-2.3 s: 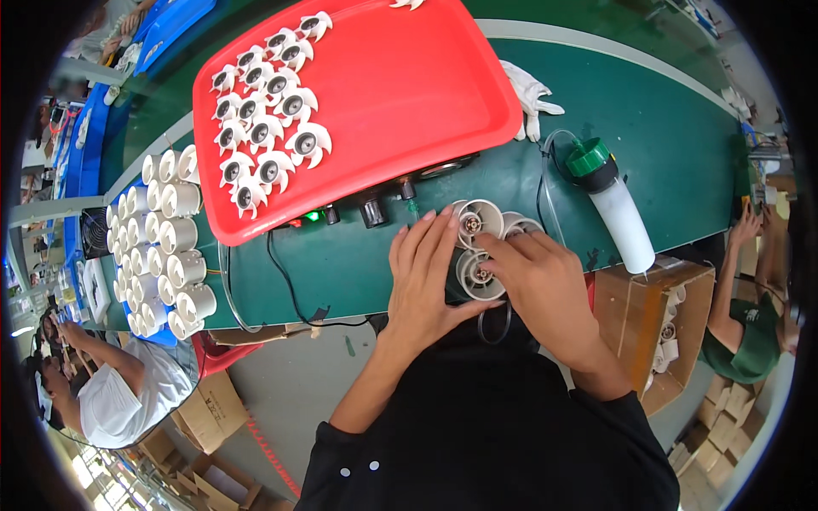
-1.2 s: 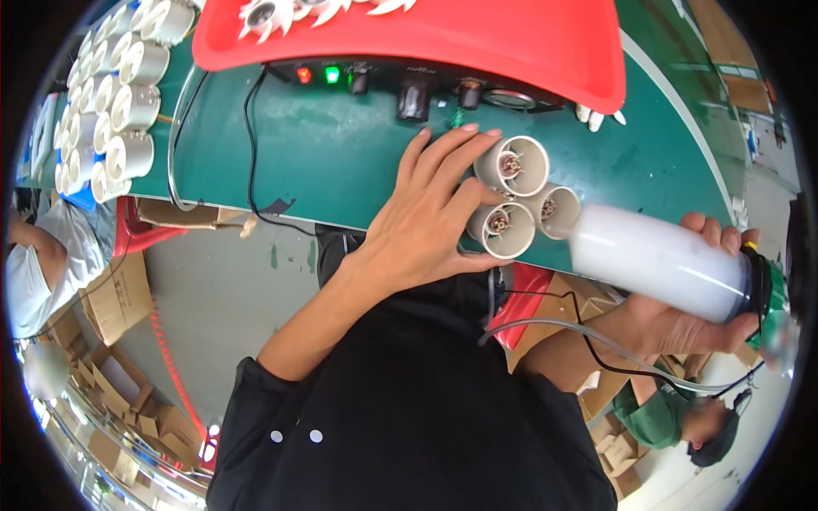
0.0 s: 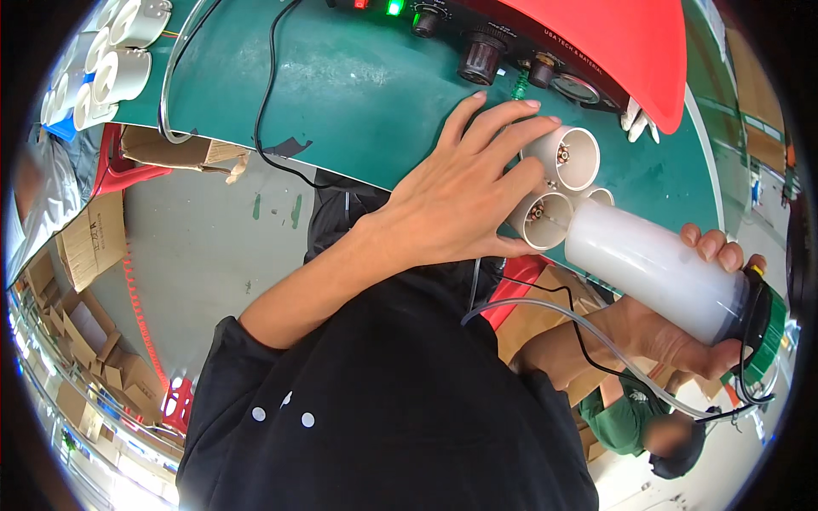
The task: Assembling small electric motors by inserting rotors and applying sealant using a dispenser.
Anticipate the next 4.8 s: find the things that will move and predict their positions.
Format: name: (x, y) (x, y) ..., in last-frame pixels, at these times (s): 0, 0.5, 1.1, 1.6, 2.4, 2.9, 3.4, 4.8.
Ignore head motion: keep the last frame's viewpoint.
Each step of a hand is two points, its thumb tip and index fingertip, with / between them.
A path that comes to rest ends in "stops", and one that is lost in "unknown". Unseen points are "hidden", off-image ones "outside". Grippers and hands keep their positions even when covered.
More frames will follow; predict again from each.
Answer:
white sealant dispenser with green cap: (671, 275) (669, 280) (672, 281) (693, 231) (690, 225) (696, 241) (690, 227) (690, 247)
left hand: (519, 241)/(523, 190) (518, 240)/(525, 192) (519, 239)/(525, 189) (518, 245)/(571, 202) (521, 244)/(572, 198) (523, 242)/(573, 197) (529, 243)/(571, 197) (515, 238)/(563, 192)
right hand: (721, 400)/(748, 261) (714, 414)/(754, 266) (720, 403)/(751, 265) (750, 362)/(753, 219) (761, 314)/(760, 207) (755, 340)/(756, 226) (757, 332)/(759, 215) (746, 362)/(762, 243)

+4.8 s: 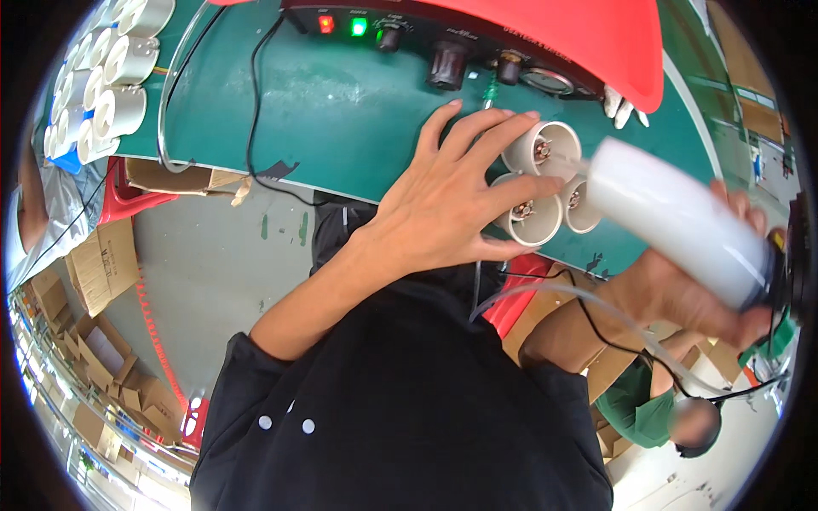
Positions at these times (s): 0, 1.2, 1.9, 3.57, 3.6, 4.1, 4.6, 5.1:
white sealant dispenser with green cap: (690, 230) (684, 269) (666, 242) (659, 238) stops
white cylindrical motor housing: (530, 216) (530, 216) (531, 218) (488, 175) (487, 180) (468, 169) (188, 180) (63, 162)
white fan rotor: hidden hidden hidden (541, 193) (543, 197) (484, 173) (98, 242) (51, 169)
right hand: (757, 345)/(763, 216) (734, 372)/(759, 262) (661, 213)/(685, 212) (533, 168)/(529, 154) (523, 168)/(522, 154) (583, 223)/(595, 264) (576, 174)/(563, 218) (569, 182)/(550, 220)

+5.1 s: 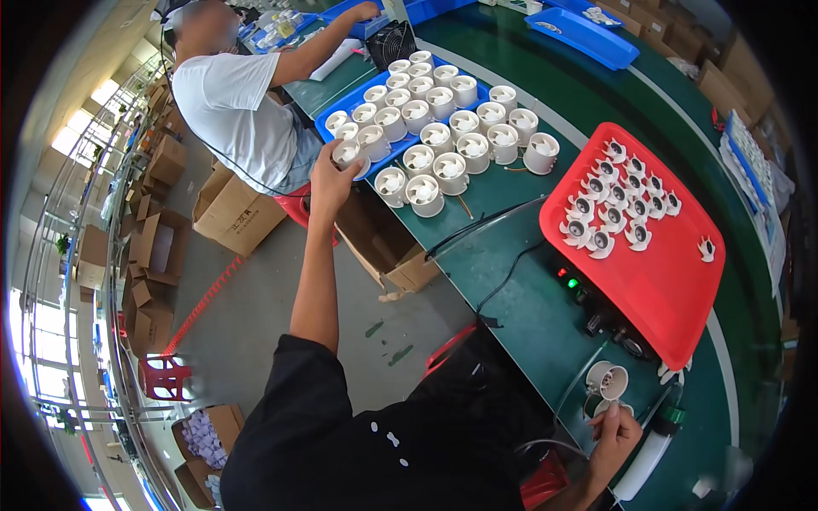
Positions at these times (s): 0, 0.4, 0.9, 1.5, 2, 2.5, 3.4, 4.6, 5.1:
white cylindrical motor housing: (349, 157) (341, 130) (336, 149) (354, 147) (379, 137) (360, 142) (373, 143) stops
white cylindrical motor housing: (607, 379) (607, 379) (607, 379) (607, 379) (607, 379) (607, 379) (607, 379) (588, 388) (588, 382)
white fan rotor: (348, 153) (341, 127) (337, 145) (353, 144) (377, 134) (359, 139) (410, 150) (410, 150) hidden
white fan rotor: (707, 249) (707, 249) (707, 249) (707, 249) (707, 249) (707, 249) (681, 297) (593, 387) (591, 381)
left hand: (359, 160)/(337, 141) (345, 141)/(325, 125) (352, 147)/(329, 136) (369, 147)/(342, 139) (393, 146)/(368, 125) (366, 147)/(350, 125) (580, 407)/(604, 363) (566, 405)/(603, 368) (570, 401)/(593, 370)
right hand: (616, 402)/(595, 424) (602, 404)/(584, 425) (591, 404)/(578, 420) (671, 365)/(656, 388) (665, 360)/(654, 382) (683, 325)/(680, 342) (675, 327)/(679, 320) (606, 410)/(604, 424) (619, 421)/(610, 443)

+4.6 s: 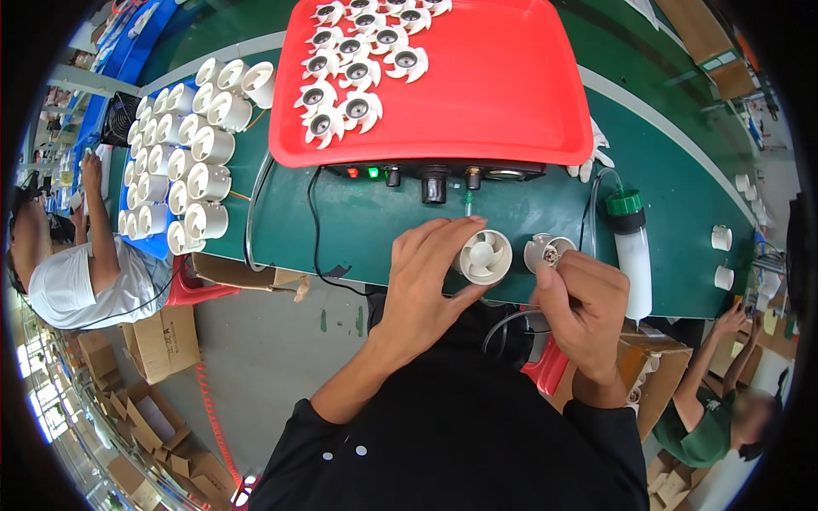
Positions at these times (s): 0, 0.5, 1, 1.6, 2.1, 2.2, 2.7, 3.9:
white cylindrical motor housing: (484, 257) (476, 255) (135, 200) (150, 196) (149, 223) stops
white cylindrical motor housing: (550, 254) (550, 254) (550, 254) (550, 254) (550, 254) (550, 254) (526, 270) (488, 267)
white fan rotor: (483, 255) (466, 258) (123, 204) (143, 196) hidden hidden hidden hidden
white fan rotor: (406, 60) (406, 60) (406, 60) (406, 60) (409, 61) (420, 73) (497, 172) (490, 266)
left hand: (482, 284)/(481, 226) (474, 285)/(464, 241) (147, 188)/(126, 192) (161, 193)/(136, 186) (478, 278)/(475, 232) (511, 297)/(511, 238) (524, 286)/(515, 232) (478, 286)/(483, 217)
right hand: (519, 272)/(533, 286) (547, 272)/(561, 298) (547, 268)/(548, 299) (530, 264)/(538, 274) (430, 83)/(426, 78) (418, 75)/(421, 73) (522, 209)/(524, 202) (500, 269)/(514, 271)

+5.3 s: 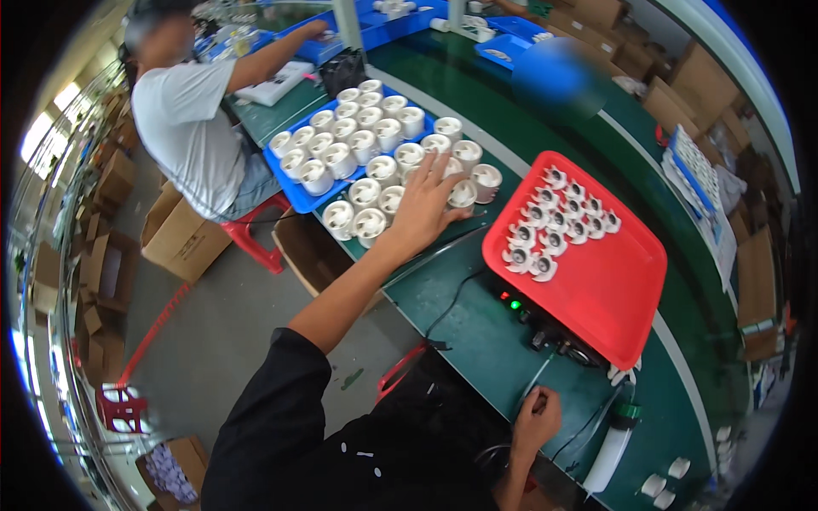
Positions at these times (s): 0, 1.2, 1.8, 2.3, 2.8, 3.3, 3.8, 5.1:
white sealant dispenser with green cap: (612, 447) (612, 447) (612, 447) (612, 447) (612, 447) (645, 469) (624, 444) (616, 443)
white cylindrical motor housing: hidden (674, 471) (674, 471) (626, 480) (535, 410) (547, 416) stops
white cylindrical motor housing: hidden (643, 488) (655, 490) (657, 452) (577, 385) stops
white cylindrical motor housing: hidden (663, 504) (657, 492) (647, 475) (577, 416) stops
left hand: (464, 213)/(463, 174) (502, 354)/(491, 360) (495, 350)/(484, 356) (512, 368)/(509, 368) (516, 427)/(549, 377) (531, 429)/(559, 397) stops
right hand: (535, 390)/(538, 392) (649, 492)/(658, 492) (658, 493)/(677, 484) (642, 477)/(649, 468) (582, 424)/(595, 422) (640, 458)/(666, 445) (659, 482)/(684, 416) (656, 481)/(665, 423)

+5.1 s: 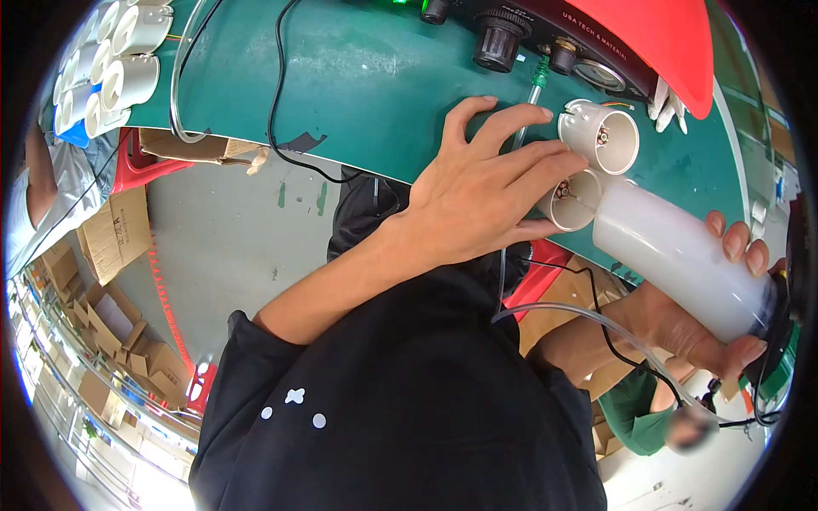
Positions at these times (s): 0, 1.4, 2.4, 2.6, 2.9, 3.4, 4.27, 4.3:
white sealant dispenser with green cap: (693, 266) (723, 222) (712, 274) (708, 275) (709, 272) (707, 275) (674, 228) (674, 224)
white cylindrical motor housing: (571, 199) (567, 186) (567, 186) (567, 186) (567, 186) (567, 186) (498, 139) (494, 135)
left hand: (542, 216)/(581, 165) (542, 219)/(598, 174) (539, 213)/(605, 198) (538, 212)/(604, 197) (542, 208)/(605, 197) (540, 209)/(603, 197) (525, 182)/(508, 86) (523, 177)/(508, 85)
right hand: (744, 395)/(766, 261) (774, 320)/(773, 207) (749, 378)/(780, 272) (747, 375)/(776, 269) (746, 377)/(778, 270) (744, 377)/(777, 271) (672, 202)/(711, 198) (681, 203)/(720, 199)

